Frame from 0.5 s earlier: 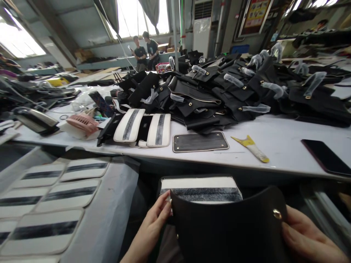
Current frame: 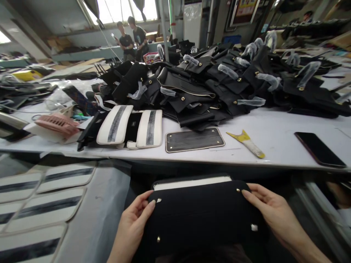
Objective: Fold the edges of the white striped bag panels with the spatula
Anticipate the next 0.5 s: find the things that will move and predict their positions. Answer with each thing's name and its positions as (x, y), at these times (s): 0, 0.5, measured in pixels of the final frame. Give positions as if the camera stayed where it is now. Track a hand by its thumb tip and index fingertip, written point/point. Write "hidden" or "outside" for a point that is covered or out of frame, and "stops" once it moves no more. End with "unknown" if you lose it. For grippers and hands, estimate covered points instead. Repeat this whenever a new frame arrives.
black studded bag base panel: (202, 219) (198, 200)
left hand: (154, 201)/(155, 194) (155, 186)/(153, 183)
right hand: (244, 191)/(239, 187) (231, 176)/(229, 171)

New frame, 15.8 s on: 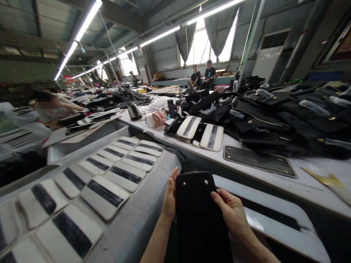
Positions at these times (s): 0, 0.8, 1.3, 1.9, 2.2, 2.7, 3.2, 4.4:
black studded bag base panel: (200, 218) (199, 218) (201, 233) (203, 238) (204, 242) (206, 252) (206, 261) (198, 233)
white bag panel with dark stripe: hidden hidden (208, 191) (214, 191) (214, 194) (219, 203) (219, 206) hidden
left hand: (172, 180)/(179, 173) (192, 179)/(194, 174) (199, 189)/(204, 176) (208, 197)/(209, 177) (210, 200)/(214, 177) (216, 207)/(221, 184) (211, 202)/(216, 181) (202, 202)/(196, 175)
right hand: (213, 193)/(211, 199) (202, 193)/(198, 197) (209, 213)/(203, 220) (216, 217)/(208, 214) (218, 221)/(205, 215) (230, 249)/(210, 236) outside/(212, 260) (200, 187)/(197, 188)

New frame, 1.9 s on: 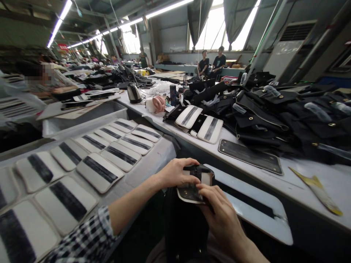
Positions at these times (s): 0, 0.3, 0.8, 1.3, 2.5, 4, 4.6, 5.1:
black studded bag base panel: (188, 216) (188, 218) (189, 226) (188, 234) (183, 211) (193, 203) (190, 195) (189, 192)
white bag panel with dark stripe: (203, 177) (204, 180) (206, 188) (206, 191) hidden hidden hidden hidden
left hand: (197, 182)/(201, 164) (199, 185)/(206, 166) (203, 191)/(211, 172) (200, 187)/(207, 169) (191, 186)/(188, 162) (181, 177)/(178, 173) (180, 173)/(175, 168) (179, 166)/(178, 162)
right hand: (202, 200)/(195, 196) (203, 203)/(192, 197) (210, 226)/(194, 214) (205, 243)/(192, 233) (191, 172)/(188, 174) (211, 183)/(213, 185) (209, 179)/(207, 183) (204, 184)/(202, 189)

